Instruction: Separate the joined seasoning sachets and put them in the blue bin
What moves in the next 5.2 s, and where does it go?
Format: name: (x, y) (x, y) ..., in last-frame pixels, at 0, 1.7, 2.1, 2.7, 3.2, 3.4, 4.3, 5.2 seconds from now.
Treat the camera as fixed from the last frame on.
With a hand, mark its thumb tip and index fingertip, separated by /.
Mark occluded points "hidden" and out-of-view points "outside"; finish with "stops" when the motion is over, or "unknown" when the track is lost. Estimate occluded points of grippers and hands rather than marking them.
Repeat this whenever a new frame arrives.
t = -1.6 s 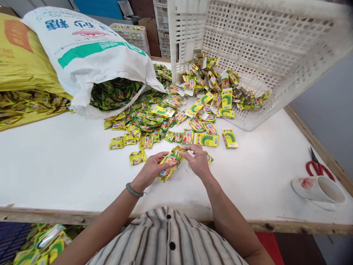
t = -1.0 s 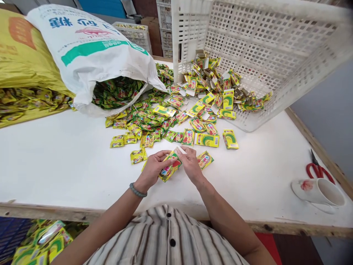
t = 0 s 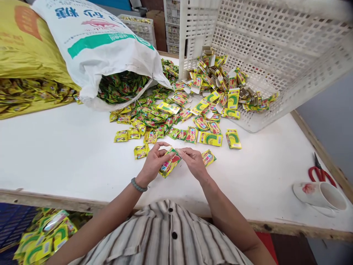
small yellow-green carton: (207, 158) (196, 161) (174, 162) (174, 162) (174, 162) (174, 162) (174, 162) (177, 161)
yellow seasoning sachet: (141, 152) (141, 152) (141, 152) (176, 152) (190, 145) (189, 148) (188, 146) (192, 149)
green seasoning sachet: (174, 133) (174, 133) (174, 133) (174, 133) (180, 135) (173, 139) (179, 148) (186, 153)
right hand: (177, 152)/(174, 153) (192, 159)/(199, 148) (181, 153)/(180, 147) (178, 153)/(177, 147) (190, 146)/(191, 145) (189, 145)/(190, 146) (185, 147)/(187, 142) (188, 148)/(191, 146)

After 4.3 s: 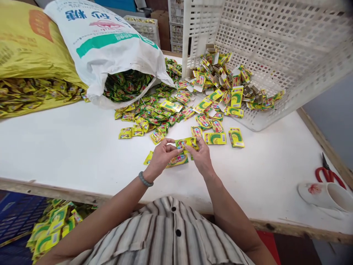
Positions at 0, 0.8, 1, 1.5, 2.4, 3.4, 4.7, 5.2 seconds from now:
small yellow-green carton: (178, 160) (179, 158) (177, 158) (173, 160) (174, 159) (171, 164) stops
yellow seasoning sachet: (191, 144) (194, 147) (194, 147) (194, 146) (187, 148) (183, 151) hidden hidden
green seasoning sachet: (181, 145) (189, 150) (188, 150) (187, 148) (185, 150) (181, 153) hidden hidden
left hand: (183, 150)/(177, 143) (179, 157)/(171, 155) (181, 153)/(172, 150) (178, 151)/(175, 146) (179, 160)/(178, 148) (180, 161)/(181, 155) (177, 155)/(177, 150) (177, 153)/(173, 142)

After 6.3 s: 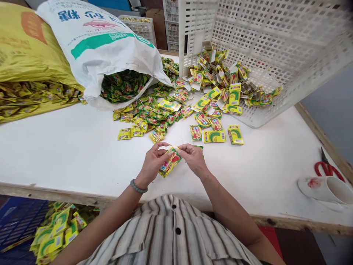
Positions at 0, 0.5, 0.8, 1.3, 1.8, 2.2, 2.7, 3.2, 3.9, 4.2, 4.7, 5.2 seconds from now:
small yellow-green carton: (170, 162) (167, 162) (168, 159) (143, 167) hidden hidden hidden hidden hidden hidden hidden hidden
small yellow-green carton: (196, 132) (196, 132) (196, 132) (196, 132) (196, 132) (196, 132) (196, 132) (196, 132) (192, 138) (179, 144) (173, 152) (174, 160)
yellow seasoning sachet: (149, 158) (149, 158) (149, 158) (149, 158) (149, 158) (161, 158) (175, 161) (190, 151) (217, 134) (203, 137) (190, 142) (185, 148)
green seasoning sachet: (200, 149) (200, 149) (200, 149) (200, 149) (182, 160) (177, 159) (180, 158) (195, 149) (220, 134) (207, 137) (193, 142) (188, 146)
left hand: (175, 152)/(169, 146) (173, 151)/(171, 147) (171, 146)/(167, 142) (145, 156)/(145, 152) unknown
right hand: (176, 150)/(176, 151) (177, 153)/(172, 152) (172, 154)/(170, 145) (179, 152)/(179, 149) (184, 159)/(184, 152) (181, 154)/(179, 153) (177, 154)/(178, 150) (182, 148)/(183, 149) (209, 134)/(210, 136) (199, 137)/(202, 139) (191, 141)/(192, 143) (182, 147)/(186, 150)

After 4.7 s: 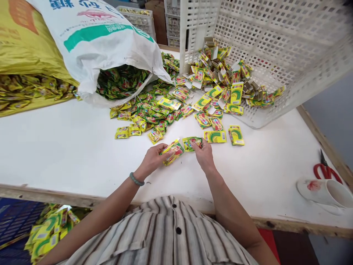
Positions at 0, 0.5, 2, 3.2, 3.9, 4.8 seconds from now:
small yellow-green carton: (173, 152) (174, 161) (169, 158) (171, 163) (169, 159) hidden
small yellow-green carton: (215, 137) (215, 137) (215, 137) (215, 137) (215, 137) (207, 139)
yellow seasoning sachet: (191, 144) (185, 150) hidden hidden hidden hidden
green seasoning sachet: (194, 144) (188, 148) hidden hidden hidden hidden
left hand: (175, 151)/(171, 152) (180, 156)/(179, 153) (172, 147)/(169, 141) (174, 152)/(170, 145) (171, 147)/(167, 141) unknown
right hand: (191, 142)/(192, 143) (182, 148)/(186, 150) (178, 149)/(175, 149) (180, 154)/(175, 152) (173, 154)/(171, 143) (204, 139)/(210, 132)

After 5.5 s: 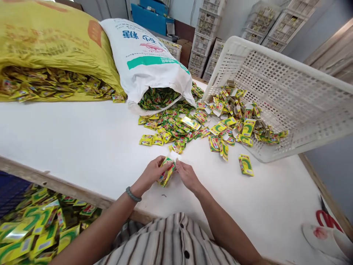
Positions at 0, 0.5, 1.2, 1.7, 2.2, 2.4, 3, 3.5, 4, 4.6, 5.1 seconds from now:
small yellow-green carton: (167, 170) (151, 163) (165, 176) (165, 177) (168, 178) (168, 178) (172, 184) (172, 180) (172, 174) (171, 176) (170, 180)
yellow seasoning sachet: (176, 149) (179, 156) (189, 156) (182, 163) (178, 167) (179, 168) (179, 177) hidden hidden hidden hidden
green seasoning sachet: hidden hidden (192, 168) (189, 165) (193, 167) (194, 170) (186, 176) (182, 171) hidden hidden hidden
left hand: (173, 161)/(170, 161) (157, 150)/(155, 152) (174, 172)/(173, 166) (174, 169)/(175, 166) (176, 170)/(173, 166) (177, 171)/(174, 167) (181, 177)/(179, 175) (181, 174)/(179, 168) (178, 166)/(173, 158) (177, 169)/(175, 161) (178, 169)/(172, 162)
right hand: (178, 159)/(174, 168) (176, 156)/(179, 152) (194, 157)/(197, 163) (184, 166)/(186, 160) (191, 168)/(196, 162) (192, 169)/(197, 166) (183, 173)/(184, 172) (183, 170)/(186, 163) (188, 164)/(189, 159) (180, 167)/(178, 166) (177, 169)/(176, 169)

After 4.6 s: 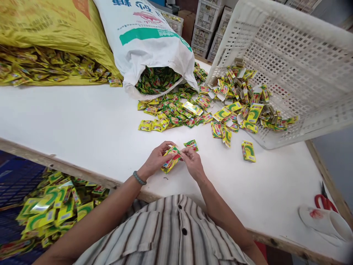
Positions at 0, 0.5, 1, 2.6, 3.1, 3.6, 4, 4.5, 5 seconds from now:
small yellow-green carton: (227, 136) (227, 136) (227, 136) (216, 135) (162, 146) (153, 144) (154, 146) (159, 148) (163, 153)
yellow seasoning sachet: hidden hidden hidden hidden hidden (162, 120) (178, 131) (195, 148) (194, 149)
left hand: (177, 153)/(176, 146) (178, 154)/(172, 148) (178, 154)/(175, 149) (153, 149)/(146, 132) (167, 142)/(163, 137) (157, 136)/(153, 134) (158, 139)/(154, 136) (163, 142)/(158, 138) (169, 147)/(166, 142)
right hand: (180, 152)/(178, 151) (177, 154)/(177, 154) (182, 156)/(181, 155) (219, 142)/(216, 138) (179, 152)/(183, 141) (165, 122)/(162, 115) (175, 131)/(178, 127) (193, 153)/(195, 142) (196, 153)/(193, 145)

